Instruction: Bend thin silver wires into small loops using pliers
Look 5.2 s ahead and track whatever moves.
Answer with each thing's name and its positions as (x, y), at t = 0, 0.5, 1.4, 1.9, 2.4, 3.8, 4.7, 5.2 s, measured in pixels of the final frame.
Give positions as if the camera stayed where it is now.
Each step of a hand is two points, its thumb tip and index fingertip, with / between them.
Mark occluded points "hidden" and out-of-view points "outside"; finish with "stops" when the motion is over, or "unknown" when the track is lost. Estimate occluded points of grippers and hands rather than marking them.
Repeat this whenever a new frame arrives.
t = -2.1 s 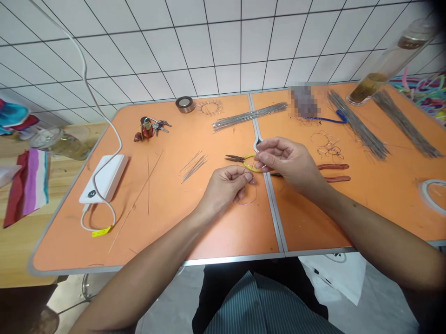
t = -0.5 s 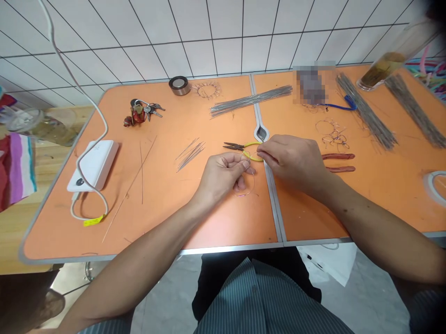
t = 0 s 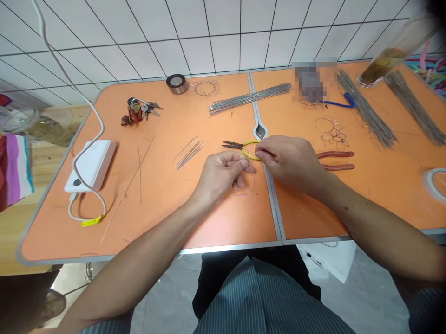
thin silver wire ring with small loops: (244, 176) (245, 177) (246, 177) (247, 176) (248, 176) (248, 179) (251, 180) (250, 183)
right hand: (263, 151)/(260, 156) (260, 153)/(260, 158) (250, 154)/(254, 153) (252, 156)/(256, 158) (256, 158)/(257, 159) (257, 156)/(257, 159) (257, 159)/(256, 161) (256, 160)/(257, 159)

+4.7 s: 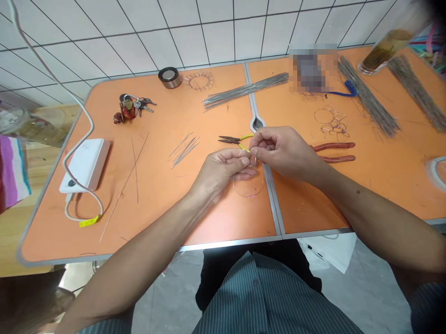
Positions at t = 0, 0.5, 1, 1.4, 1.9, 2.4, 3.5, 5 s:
left hand: (256, 159)/(251, 157) (254, 154)/(252, 157) (258, 159)/(250, 160) (257, 157)/(247, 158) (251, 154)/(244, 156) (253, 156)/(246, 158) (248, 152)/(243, 156) (250, 152)/(244, 161)
right hand: (254, 153)/(253, 155) (253, 154)/(254, 153) (253, 155)/(254, 157) (250, 155)/(253, 154) (243, 147)/(251, 151) (248, 158)/(256, 158) (249, 160)/(250, 155) (247, 167)/(253, 167)

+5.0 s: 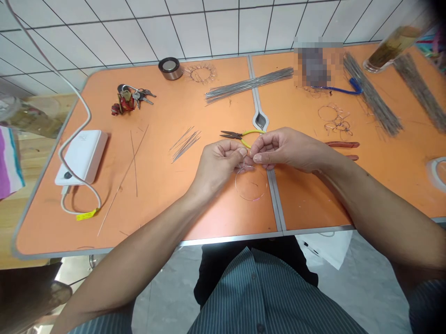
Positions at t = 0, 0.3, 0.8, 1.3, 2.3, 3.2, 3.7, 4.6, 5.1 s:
thin silver wire ring with small loops: (249, 177) (250, 176) (243, 172) (246, 171) (201, 136) (206, 137) (210, 140) (215, 152) (217, 153)
yellow-handled pliers: (242, 136) (242, 136) (242, 136) (242, 136) (242, 136) (244, 133) (250, 127) (256, 149) (254, 150)
left hand: (254, 147)/(248, 156) (255, 147)/(248, 156) (257, 146)/(250, 153) (254, 150)/(248, 152) (203, 97)/(195, 109) (207, 102)/(201, 113) (214, 110)/(208, 117) (225, 121)/(222, 131) (227, 124)/(224, 132)
right hand: (250, 163)/(257, 162) (249, 163)/(258, 162) (249, 158)/(256, 157) (251, 156)/(257, 155) (279, 123)/(276, 127) (254, 134)/(253, 136) (253, 124)/(249, 145) (256, 148)/(269, 167) (255, 151)/(273, 166)

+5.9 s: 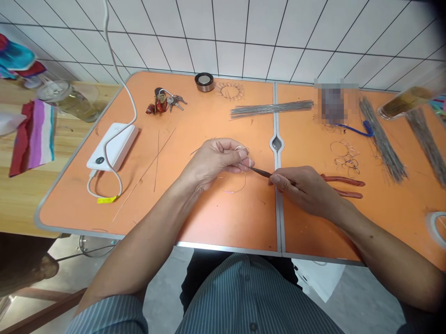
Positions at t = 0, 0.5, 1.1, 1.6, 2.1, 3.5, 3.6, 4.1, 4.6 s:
thin silver wire ring with small loops: (236, 171) (236, 172) (237, 171) (238, 171) (237, 171) (237, 170) (239, 171) (251, 184) (257, 186)
yellow-handled pliers: (271, 176) (270, 178) (270, 180) (272, 182) (272, 181) (267, 181) (268, 181) (263, 191) (263, 191)
left hand: (255, 150)/(247, 157) (256, 155)/(247, 158) (259, 158)/(249, 160) (259, 159)/(249, 162) (259, 158)/(250, 161) (251, 145)/(242, 148) (253, 147)/(244, 150) (269, 171)/(260, 170) (272, 173)/(264, 174)
right hand: (269, 175)/(285, 192) (267, 177)/(281, 194) (267, 176)/(277, 197) (269, 171)/(274, 198) (268, 171)/(278, 193) (265, 181)/(273, 193) (267, 181)/(274, 190) (271, 171)/(270, 173) (272, 172)/(275, 177)

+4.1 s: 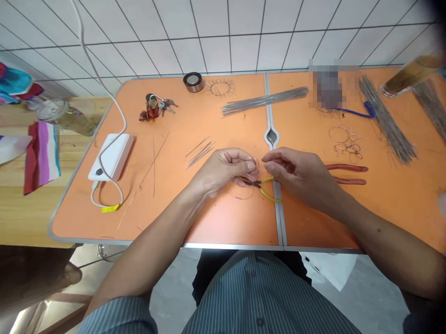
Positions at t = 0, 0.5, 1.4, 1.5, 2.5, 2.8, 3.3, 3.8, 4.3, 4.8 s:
thin silver wire ring with small loops: (245, 181) (253, 182) (257, 187) (259, 186) (261, 183) (262, 184) (264, 185) (261, 181) (260, 177) (261, 180)
left hand: (262, 165)/(254, 166) (266, 167)/(259, 170) (266, 177)/(257, 173) (268, 175)/(258, 172) (270, 171)/(259, 169) (266, 173)/(259, 171) (271, 171)/(264, 176) (268, 165)/(263, 173) (273, 167)/(270, 172) (271, 166)/(268, 175)
right hand: (265, 165)/(265, 168) (267, 166)/(270, 172) (269, 168)/(270, 171) (270, 168)/(271, 171) (270, 165)/(271, 167) (271, 165)/(271, 168) (268, 165)/(272, 167) (267, 164)/(270, 165) (273, 161)/(272, 161) (272, 163)/(271, 164)

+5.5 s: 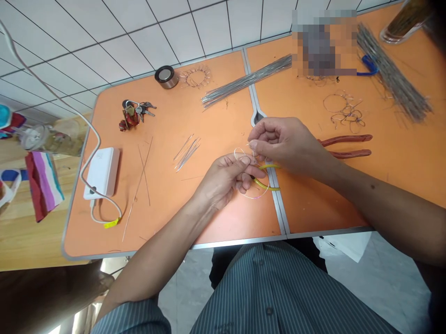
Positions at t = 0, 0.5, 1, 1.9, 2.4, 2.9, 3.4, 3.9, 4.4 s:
thin silver wire ring with small loops: (252, 173) (214, 145) (209, 145) (220, 148) (228, 158) (232, 159) stops
yellow-handled pliers: (256, 179) (256, 179) (254, 171) (253, 150) (262, 145) (260, 146) (259, 149) stops
left hand: (256, 155)/(256, 163) (205, 121)/(210, 132) (196, 120)/(203, 128) (215, 130)/(220, 138) (229, 139)/(231, 152) (231, 143)/(231, 158) (235, 140)/(232, 157) stops
right hand: (253, 146)/(252, 144) (260, 186)/(260, 170) (261, 171)/(263, 175) (254, 151)/(255, 161) (263, 151)/(264, 148) (259, 153)/(264, 146) (258, 158)/(264, 150) (257, 155)/(267, 151) (257, 152)/(268, 151)

